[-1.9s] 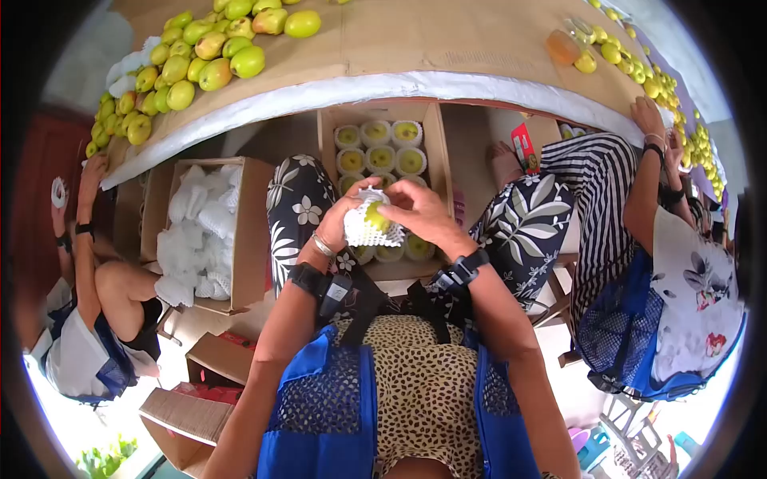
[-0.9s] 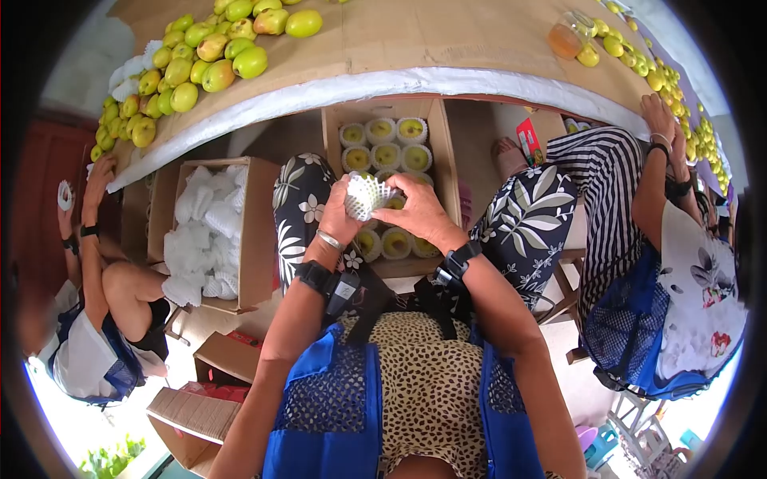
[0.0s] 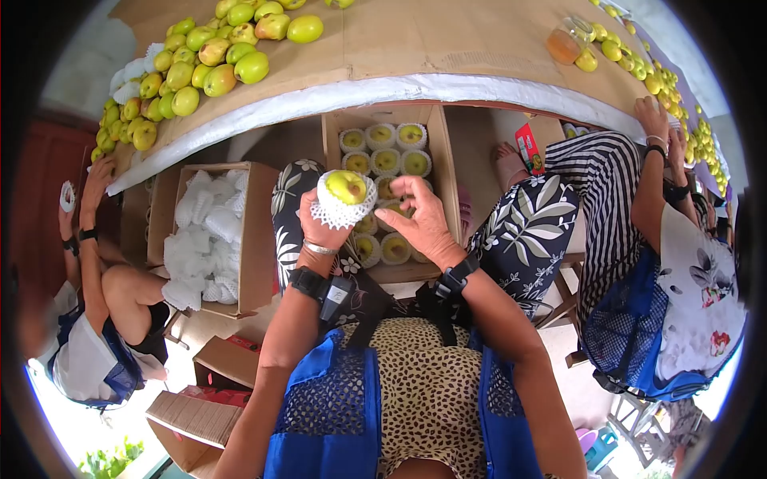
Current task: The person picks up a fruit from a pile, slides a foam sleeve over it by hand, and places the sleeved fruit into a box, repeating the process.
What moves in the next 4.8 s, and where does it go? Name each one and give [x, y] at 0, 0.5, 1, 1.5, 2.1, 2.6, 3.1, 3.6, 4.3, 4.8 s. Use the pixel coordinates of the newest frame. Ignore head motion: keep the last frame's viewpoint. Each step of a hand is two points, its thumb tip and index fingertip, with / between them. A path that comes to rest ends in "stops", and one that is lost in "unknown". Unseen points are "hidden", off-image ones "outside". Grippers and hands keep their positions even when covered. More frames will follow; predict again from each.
yellow-green fruit in white foam sleeve: [345, 196] [363, 197] [370, 205] [361, 202] [368, 207] [360, 210] [356, 212] [357, 201] [421, 153] [379, 190]
left hand: [314, 189]/[343, 174] [361, 210]/[351, 185] [341, 187]/[365, 183] [335, 183]/[356, 182] [344, 190]/[365, 187] [341, 193]/[366, 193] [337, 191]/[364, 192] [337, 186]/[361, 185] [387, 120]/[414, 127] [360, 172]/[376, 160]
right hand: [378, 219]/[395, 194] [366, 227]/[387, 178] [376, 232]/[395, 177] [381, 205]/[390, 199] [395, 198]/[392, 193] [400, 198]/[384, 208] [377, 210]/[373, 213] [401, 194]/[398, 191] [428, 175]/[445, 139] [380, 231]/[397, 160]

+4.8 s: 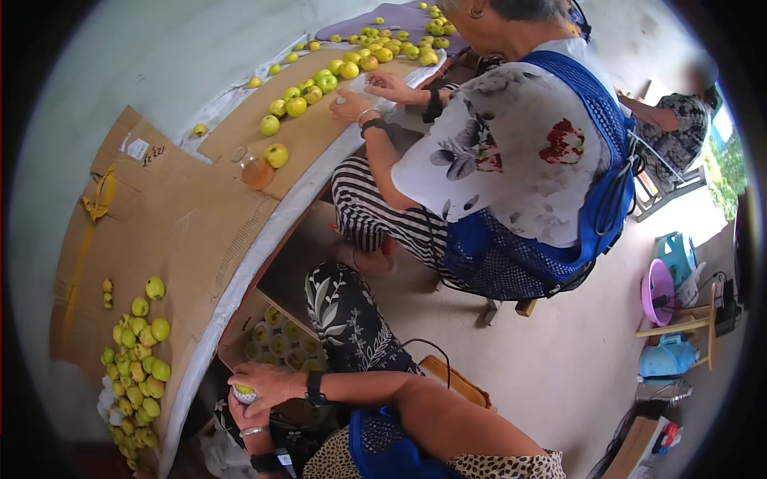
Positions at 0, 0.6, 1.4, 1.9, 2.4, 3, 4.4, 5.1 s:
yellow-green fruit in white foam sleeve: [246, 390] [251, 403] [262, 417] [255, 415] [230, 371] [255, 351] hidden [246, 352]
left hand: [236, 388]/[239, 374] [253, 403]/[252, 393] [282, 408]/[270, 400] [246, 421]/[246, 405] [186, 439]/[172, 434] [201, 440]/[198, 439] [200, 438]/[197, 436] [244, 464]/[243, 461]
right hand: [256, 411]/[229, 376] [254, 414]/[243, 401] [263, 428]/[236, 410] [246, 411]/[255, 412] [228, 363]/[237, 367] [249, 343]/[260, 340] [236, 360]/[230, 354] [254, 348]/[256, 334]

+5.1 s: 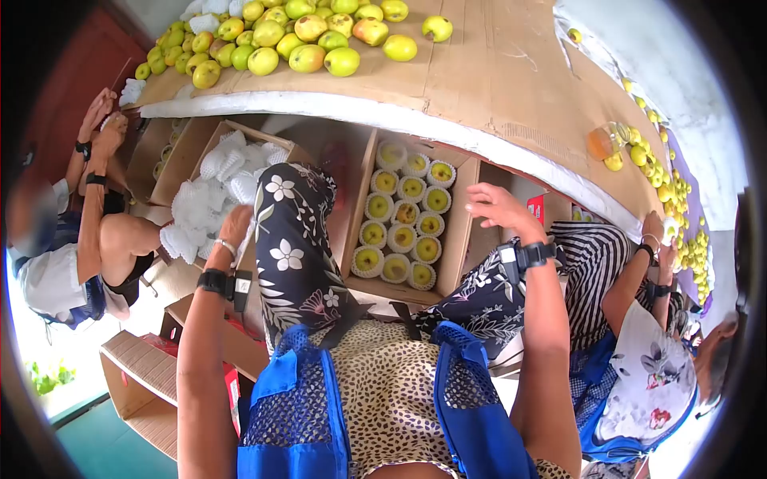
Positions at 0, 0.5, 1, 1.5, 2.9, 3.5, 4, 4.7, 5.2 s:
white foam net sleeve: hidden hidden hidden hidden [351, 254] [374, 271] [335, 243] [353, 251] [339, 236]
left hand: [251, 213]/[250, 206] [239, 253]/[227, 242] [243, 261]/[245, 264] [245, 259]/[242, 257] [350, 228]/[351, 233] [366, 275]/[369, 225] [305, 239]/[312, 211] [335, 241]/[335, 225] [324, 226]/[302, 210]
right hand: [468, 206]/[469, 193] [472, 220]/[476, 211] [469, 222]/[471, 216] [467, 220]/[467, 213] [364, 236]/[359, 235] [385, 228]/[372, 215] [351, 256]/[337, 256] [366, 228]/[350, 223] [340, 276]/[354, 209]

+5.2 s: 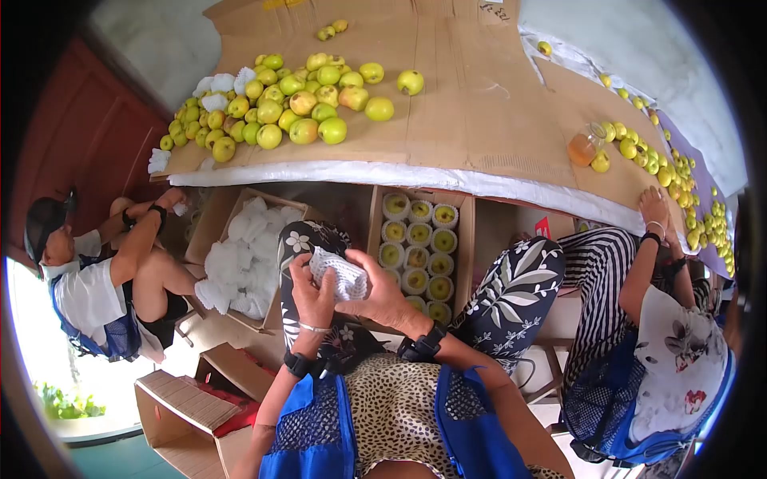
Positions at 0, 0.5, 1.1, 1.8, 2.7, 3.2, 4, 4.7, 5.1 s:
yellow-green fruit: [379, 109] [379, 109] [379, 109] [379, 109] [379, 109] [379, 109] [400, 133] [408, 240] [391, 257]
white foam net sleeve: [339, 275] [351, 272] [359, 272] [358, 271] [363, 289] [312, 238] [319, 239] [336, 253] [352, 268]
left hand: [328, 269]/[309, 257] [328, 264]/[321, 250] [360, 294]/[335, 239] [348, 287]/[341, 274] [351, 296]/[349, 279] [304, 260]/[295, 240] [312, 258]/[303, 243] [336, 272]/[325, 257] [345, 282]/[336, 262]
right hand: [339, 306]/[349, 253] [363, 267]/[356, 263] [367, 262]/[366, 255] [367, 262]/[367, 258] [362, 282]/[365, 273] [375, 125]/[393, 93] [403, 150]/[402, 109] [421, 251]/[411, 224] [404, 266]/[391, 241]

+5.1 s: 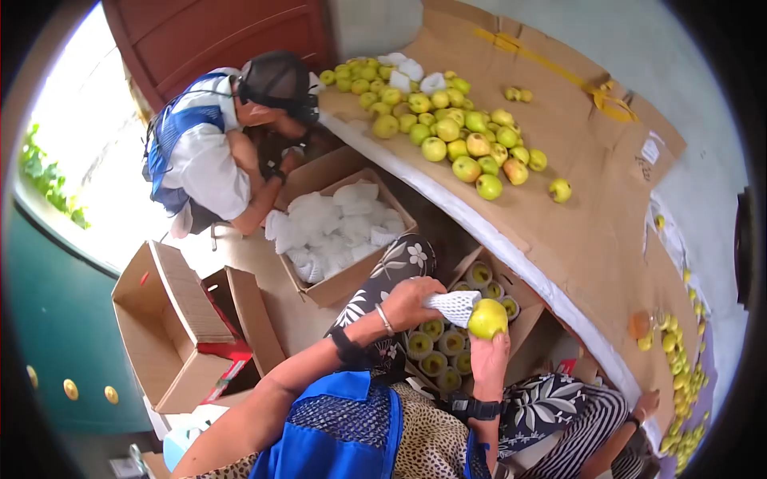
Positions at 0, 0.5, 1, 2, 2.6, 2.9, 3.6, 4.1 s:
yellow-green fruit: [487, 319] [485, 313] [449, 318] [461, 318] [440, 317] [444, 319] [439, 312] [447, 317]
left hand: [439, 314]/[444, 293] [440, 303]/[441, 275] [440, 303]/[437, 299] [451, 333]/[449, 301] [445, 320]/[440, 309] [444, 335]/[444, 303] [437, 331]/[444, 295] [437, 323]/[446, 297]
right hand: [496, 333]/[495, 307] [487, 326]/[491, 301] [441, 333]/[461, 304] [448, 326]/[478, 308] [454, 324]/[460, 313] [460, 320]/[461, 314] [457, 319]/[459, 311] [437, 324]/[460, 305]

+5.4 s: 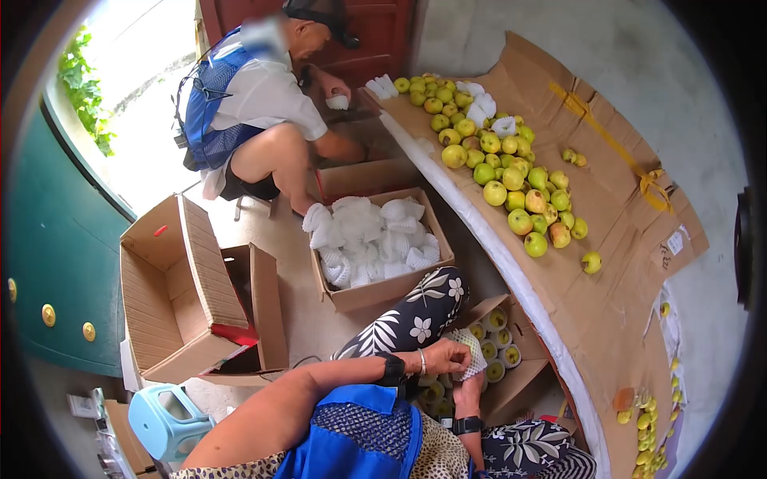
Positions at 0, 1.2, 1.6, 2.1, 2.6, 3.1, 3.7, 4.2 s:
yellow-green fruit: [467, 359] [464, 360] [461, 356] [460, 357] [460, 357] [460, 340] [467, 355] [461, 361]
white foam net sleeve: [466, 353] [467, 364] [467, 361] [466, 362] [467, 361] [463, 337] [472, 358] [467, 362]
left hand: [463, 370]/[466, 364] [470, 337]/[470, 350] [467, 332]/[471, 347] [466, 334]/[469, 348] [464, 335]/[467, 350] [459, 319]/[480, 334] [465, 327]/[476, 340] [468, 356]/[468, 355]
right hand: [468, 358]/[469, 349] [465, 360]/[466, 351] [467, 365]/[472, 352] [470, 363]/[471, 352] [472, 362]/[470, 352] [513, 369]/[507, 352] [480, 365]/[487, 359] [472, 367]/[485, 353]

